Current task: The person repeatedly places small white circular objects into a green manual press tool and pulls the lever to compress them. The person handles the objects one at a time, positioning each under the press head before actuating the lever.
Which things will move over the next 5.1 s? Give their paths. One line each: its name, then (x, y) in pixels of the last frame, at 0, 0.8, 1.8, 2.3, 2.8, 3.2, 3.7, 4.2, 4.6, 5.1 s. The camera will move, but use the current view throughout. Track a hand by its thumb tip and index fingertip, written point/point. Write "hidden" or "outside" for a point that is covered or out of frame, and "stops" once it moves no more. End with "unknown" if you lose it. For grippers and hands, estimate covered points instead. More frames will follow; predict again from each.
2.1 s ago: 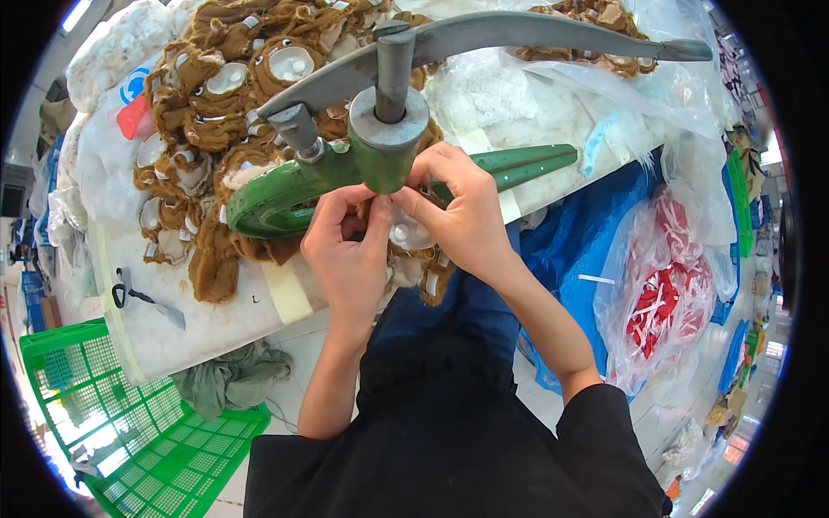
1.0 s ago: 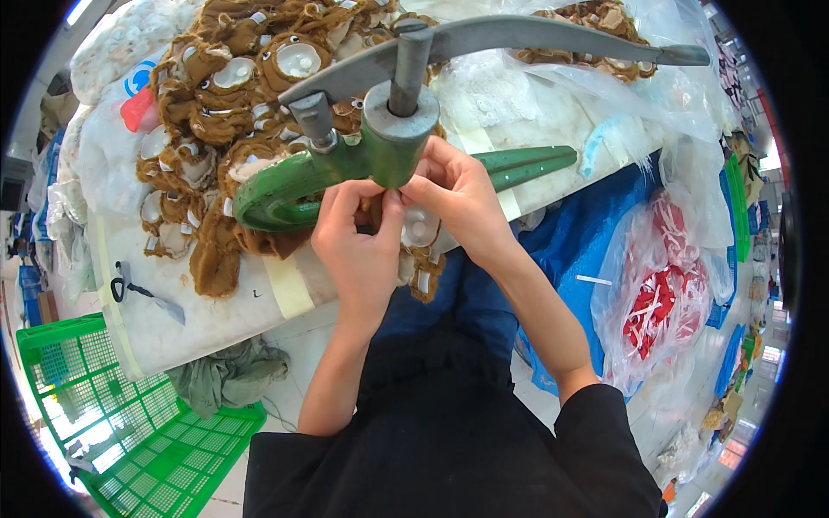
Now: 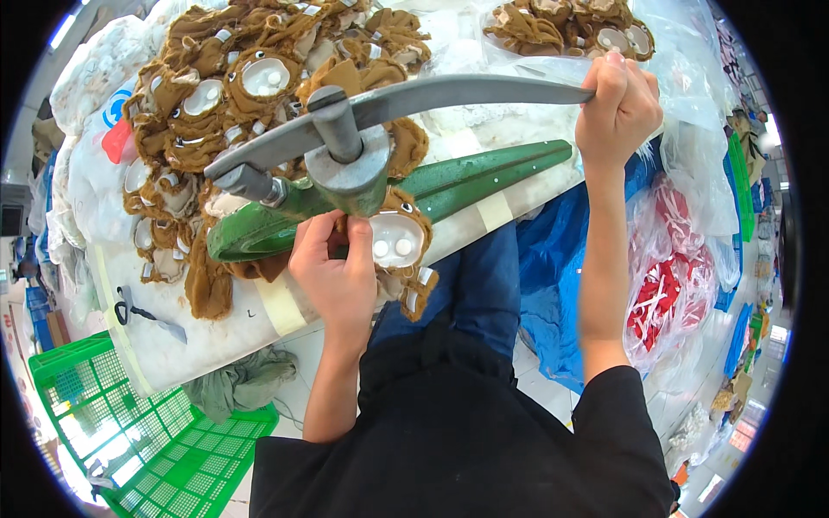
gray metal press lever: (440, 89) (424, 63) (400, 36) (400, 36) (400, 36) (400, 36) (400, 36) (449, 78) (431, 110) (500, 45)
right hand: (607, 54)/(588, 87) (637, 32)/(619, 69) (423, 185)/(416, 167) (387, 206)/(390, 191) (386, 189)/(381, 187) (380, 191)/(374, 188) (404, 177)/(400, 168) (635, 38)/(610, 65) (611, 75)/(588, 101) (679, 94)/(635, 77)

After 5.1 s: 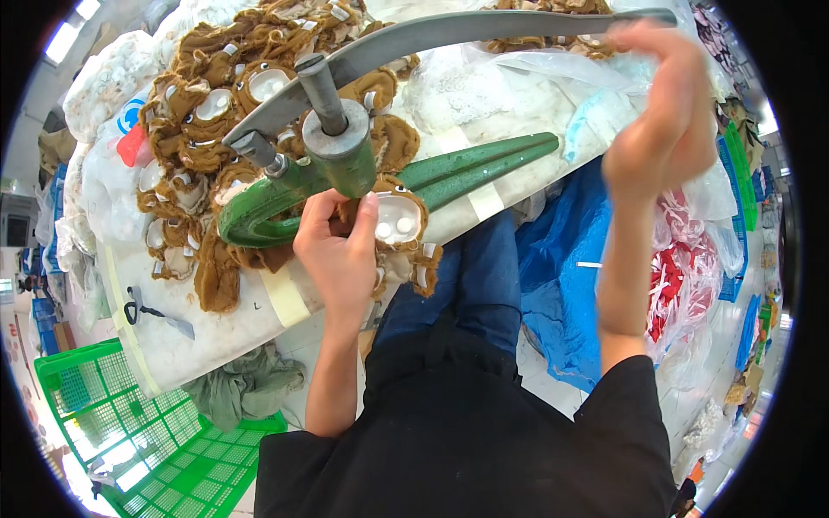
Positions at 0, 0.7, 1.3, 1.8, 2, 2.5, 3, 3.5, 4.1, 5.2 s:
brown plush piece with white plastic insert: (392, 228) (371, 234) (377, 236) (380, 232) (413, 238) (413, 216) (420, 223) (401, 227) (397, 226) (385, 227)
left hand: (366, 199)/(354, 200) (357, 203)/(342, 198) (363, 202)/(351, 201) (365, 207)/(349, 201) (385, 194)/(373, 186) (392, 178)/(378, 176) (386, 187)/(373, 179) (381, 194)/(367, 188) (377, 194)/(361, 183) (379, 193)/(364, 191)
right hand: (629, 60)/(587, 54) (375, 194)/(374, 191) (372, 193)/(377, 192) (439, 104)/(451, 99) (462, 97)/(464, 96) (459, 86)/(454, 78) (404, 168)/(397, 154) (391, 188)/(390, 187) (380, 187)/(383, 184) (391, 195)/(382, 186)

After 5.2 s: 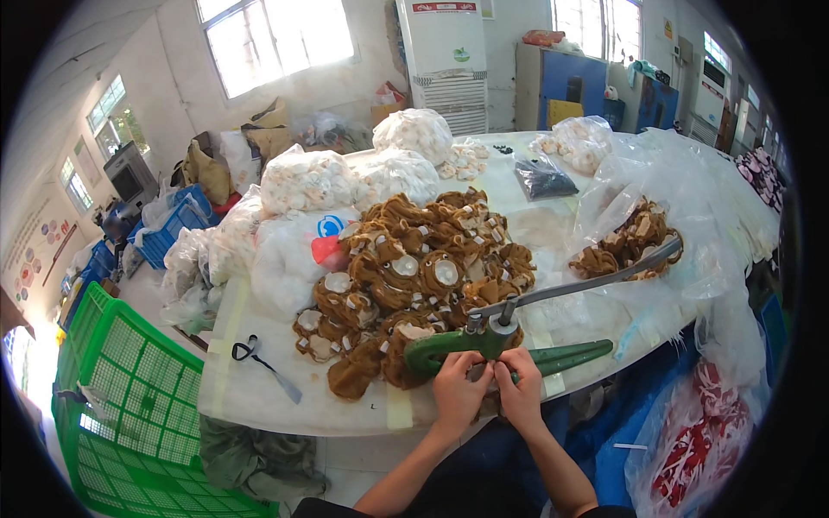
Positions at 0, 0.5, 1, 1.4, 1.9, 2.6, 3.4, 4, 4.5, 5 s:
gray metal press lever: (580, 285) (562, 283) (540, 306) (534, 312) (541, 307) (567, 288) stops
brown plush piece with white plastic insert: (487, 383) (486, 381) (485, 387) (480, 389) (481, 387) (563, 344) hidden hidden hidden hidden
brown plush piece with white plastic insert: (343, 297) (343, 297) (343, 297) (343, 297) (343, 297) (343, 297) (349, 300) (360, 358) (497, 413) (485, 386)
left hand: (490, 362)/(481, 358) (484, 362)/(474, 357) (482, 368)/(471, 359) (471, 368)/(466, 364) (473, 364)/(469, 357) (439, 400)/(429, 369) (340, 298)/(327, 282) (351, 351)/(341, 317) (492, 400)/(488, 377) (475, 368)/(462, 361)
right hand: (499, 364)/(495, 357) (636, 237)/(635, 260) (624, 267)/(622, 293) (623, 274)/(617, 297) (614, 283)/(609, 299) (581, 340)/(580, 321) (566, 367)/(557, 365) (548, 387)/(535, 378) (512, 383)/(509, 376) (499, 352)/(503, 345)

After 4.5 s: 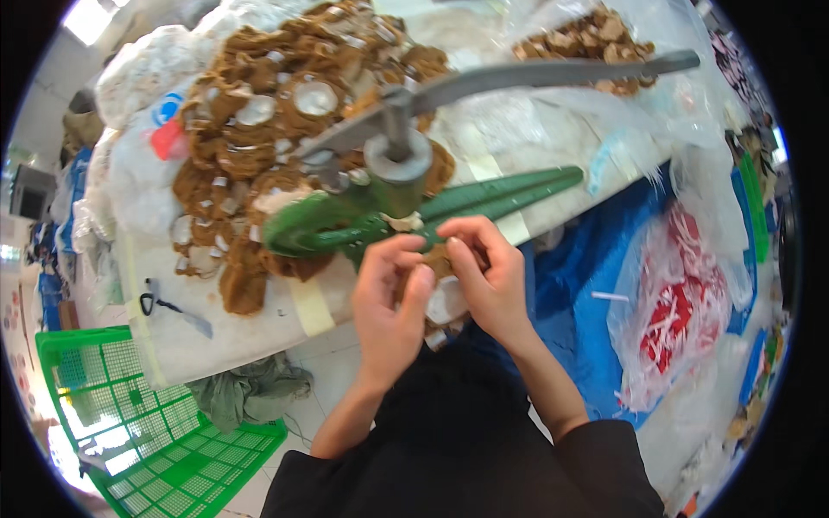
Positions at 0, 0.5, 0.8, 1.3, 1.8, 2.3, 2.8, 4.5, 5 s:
brown plush piece with white plastic insert: (440, 293) (414, 253) (412, 258) (415, 260) (427, 249) (426, 247) (425, 250) stops
left hand: (427, 277)/(413, 242) (391, 231)/(370, 225) (392, 229)/(383, 224) (393, 224)/(385, 224) (396, 221)/(388, 224) (392, 223)/(389, 224) (402, 228)/(396, 225) (408, 222)/(399, 211) (401, 221)/(394, 215)
right hand: (452, 244)/(445, 233) (423, 199)/(427, 189) (414, 234)/(415, 217) (411, 233)/(410, 213) (474, 160)/(476, 154) (478, 114)/(482, 112) (418, 204)/(409, 205) (420, 209)/(416, 206) (514, 144)/(502, 121)

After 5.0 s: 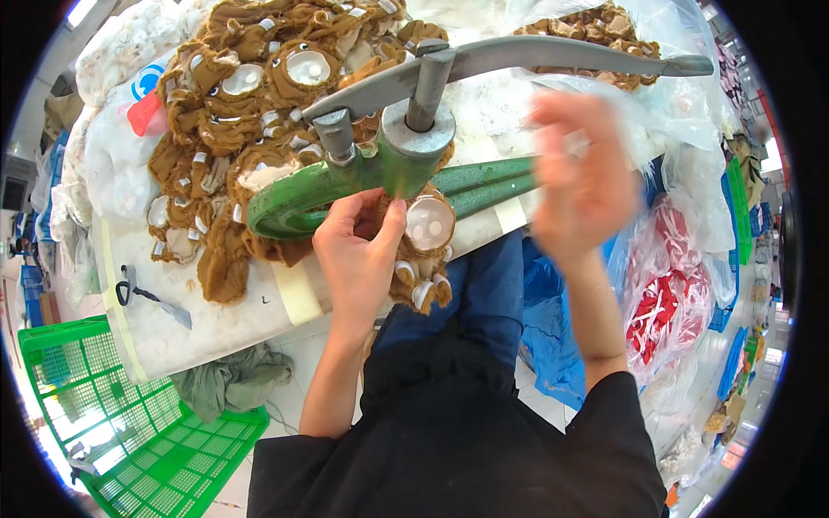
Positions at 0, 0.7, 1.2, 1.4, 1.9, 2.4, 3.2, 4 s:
gray metal press lever: (512, 51) (495, 94) (460, 102) (456, 93) (456, 45) stops
brown plush piece with white plastic insert: (420, 234) (419, 236) (414, 231) (418, 232) (411, 233) (387, 241) (377, 238) (409, 248)
left hand: (397, 200)/(388, 194) (386, 204)/(385, 199) (382, 198)/(380, 193) (396, 203)/(386, 195) (385, 198)/(371, 211) (372, 198)/(357, 192) (361, 189)/(355, 183) (391, 201)/(379, 206)
right hand: (534, 124)/(524, 98) (620, 73)/(610, 103) (574, 96)/(558, 123) (585, 82)/(574, 111) (491, 173)/(484, 148) (397, 204)/(400, 188) (383, 200)/(375, 183) (407, 190)/(401, 185)

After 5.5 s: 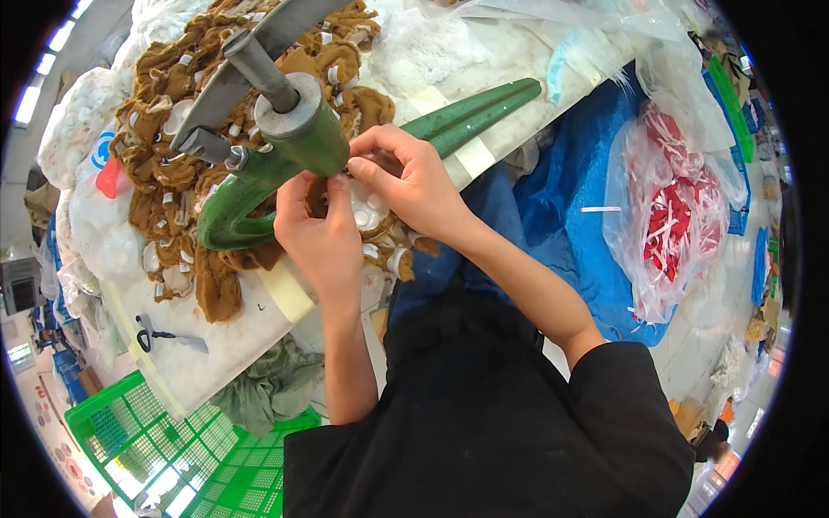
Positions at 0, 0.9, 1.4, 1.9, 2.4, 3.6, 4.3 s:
gray metal press lever: (304, 13) (304, 13) (304, 13) (304, 13) (304, 13) (304, 13) (389, 41)
left hand: (336, 170)/(330, 168) (347, 174)/(337, 179) (354, 173)/(338, 179) (353, 176)/(339, 179) (359, 175)/(342, 170) (354, 178)/(342, 173) (349, 183)/(335, 180)
right hand: (352, 167)/(349, 160) (462, 140)/(457, 144) (421, 51)/(428, 47) (419, 45)/(427, 44) (412, 40)/(425, 40) (394, 113)/(385, 105) outside

